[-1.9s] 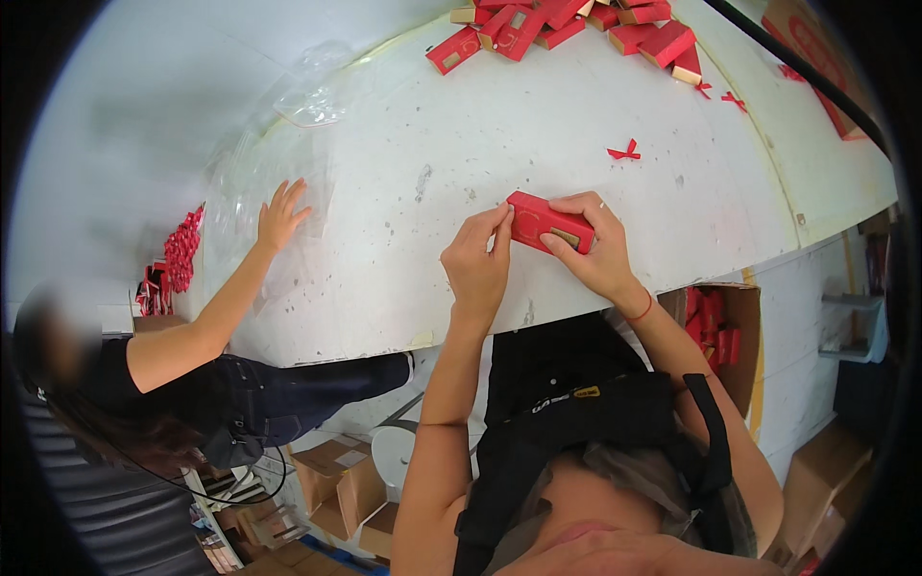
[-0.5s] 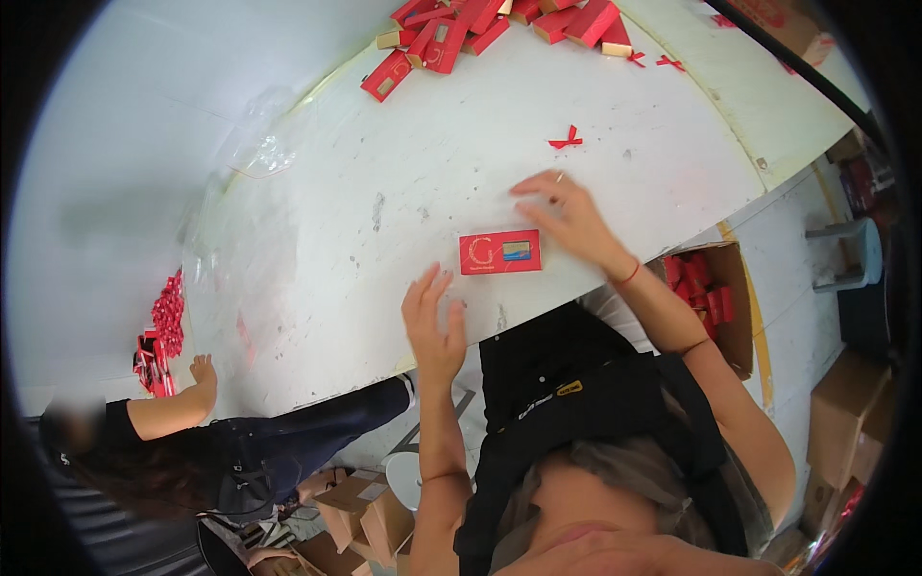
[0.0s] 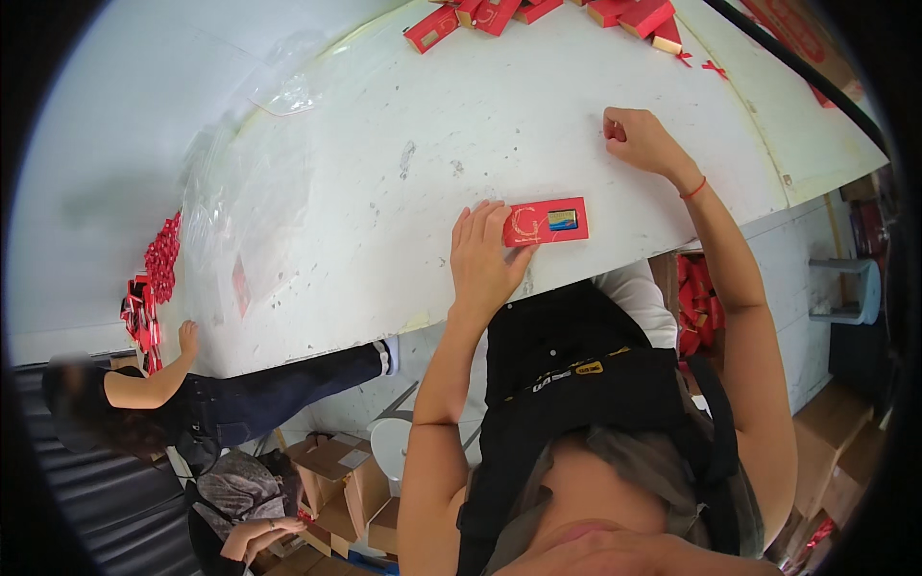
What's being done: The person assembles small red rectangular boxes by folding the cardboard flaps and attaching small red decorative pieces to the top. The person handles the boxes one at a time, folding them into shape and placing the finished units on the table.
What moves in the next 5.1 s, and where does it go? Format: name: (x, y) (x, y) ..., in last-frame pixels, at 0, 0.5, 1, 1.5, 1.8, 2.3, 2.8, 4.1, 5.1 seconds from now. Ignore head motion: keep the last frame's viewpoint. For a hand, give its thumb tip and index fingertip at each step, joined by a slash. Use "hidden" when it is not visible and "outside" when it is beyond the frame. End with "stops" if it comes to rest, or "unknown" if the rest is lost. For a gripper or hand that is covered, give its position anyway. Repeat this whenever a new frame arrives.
small red box with window: (546, 222) (549, 218) (541, 222) (541, 222) (545, 222) (557, 231) (749, 300) hidden hidden
small red box with window: (647, 14) (647, 14) (647, 14) (647, 14) (647, 14) (647, 14) (652, 14) (541, 217) (550, 219)
red ribbon bow: (617, 131) (531, 206) (503, 213) (504, 208) (514, 207) (531, 205) (738, 276) hidden hidden
left hand: (532, 244)/(507, 210) (541, 248)/(497, 190) (540, 245)/(495, 192) (509, 211)/(496, 188) (507, 210)/(495, 192) (519, 218)/(511, 201) (658, 45)/(637, 16) (532, 206)/(527, 190) (508, 219)/(502, 223)
right hand: (615, 141)/(613, 138) (530, 191)/(531, 192) (518, 203)/(517, 201) (519, 207)/(519, 204) (523, 207)/(525, 182) (578, 256)/(571, 201) (750, 328)/(776, 281) (560, 237)/(531, 171) (564, 234)/(548, 192)

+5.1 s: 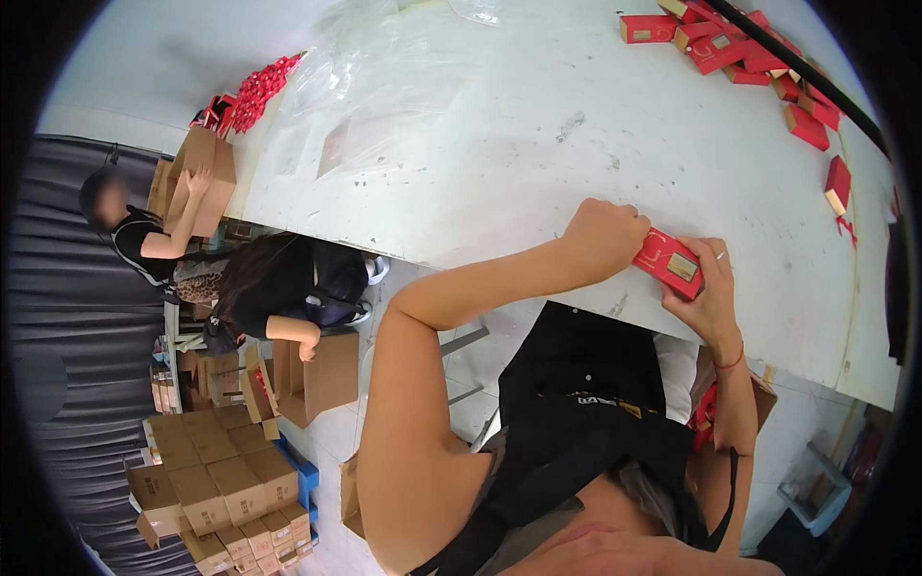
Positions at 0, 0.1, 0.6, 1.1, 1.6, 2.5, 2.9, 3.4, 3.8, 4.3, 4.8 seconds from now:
small red box with window: (667, 262) (672, 262) (673, 255) (661, 261) (661, 261) (661, 261) (666, 260) (663, 260) (663, 263) (671, 260) (707, 309)
red ribbon bow: (841, 223) (841, 223) (841, 223) (841, 225) (842, 226) (669, 255) (661, 237) (643, 230) (649, 230) (645, 234) (695, 281)
left hand: (632, 238)/(626, 237) (633, 242)/(632, 238) (650, 228)/(644, 221) (550, 313)/(537, 311) (705, 530)/(722, 536) (660, 242)/(662, 227) (646, 240)/(641, 239) (630, 223)/(625, 232) (644, 226)/(640, 227) (642, 235)/(640, 232) (683, 270)/(682, 259)
right hand: (670, 283)/(683, 240) (673, 280)/(686, 239) (677, 277)/(689, 234) (704, 272)/(727, 216) (837, 221)/(839, 214) (672, 242)/(666, 238) (666, 234)/(666, 245) (652, 229)/(656, 232) (655, 233)/(662, 231) (665, 265)/(679, 219) (707, 342)/(728, 298)

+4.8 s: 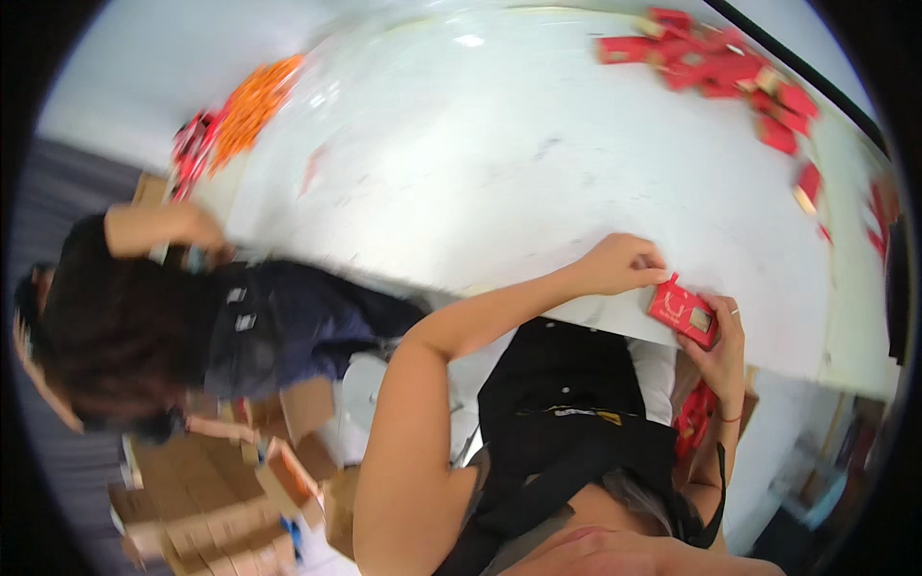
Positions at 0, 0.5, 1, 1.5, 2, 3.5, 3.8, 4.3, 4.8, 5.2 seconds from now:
small red box with window: (808, 187) (808, 187) (717, 204) (664, 256) (665, 256) (687, 265) (687, 265) (687, 265) (662, 260) (653, 259)
red ribbon bow: (824, 233) (824, 233) (824, 233) (824, 233) (824, 233) (822, 236) (816, 221) (685, 239) (648, 228) (638, 234)
left hand: (658, 275)/(657, 265) (670, 266)/(668, 266) (663, 214)/(667, 175) (629, 234)/(629, 230) (627, 236)/(624, 231) (487, 328)/(494, 322) (558, 300)/(566, 294) (665, 250)/(669, 231) (635, 226)/(633, 225) (626, 226)/(627, 226)
right hand: (686, 342)/(704, 298) (797, 268)/(826, 247) (741, 193)/(717, 197) (657, 281)/(667, 234) (653, 279)/(662, 245) (802, 218)/(810, 210) (808, 213)/(813, 226) (680, 260)/(691, 262) (658, 235)/(657, 231) (652, 239)/(665, 225)

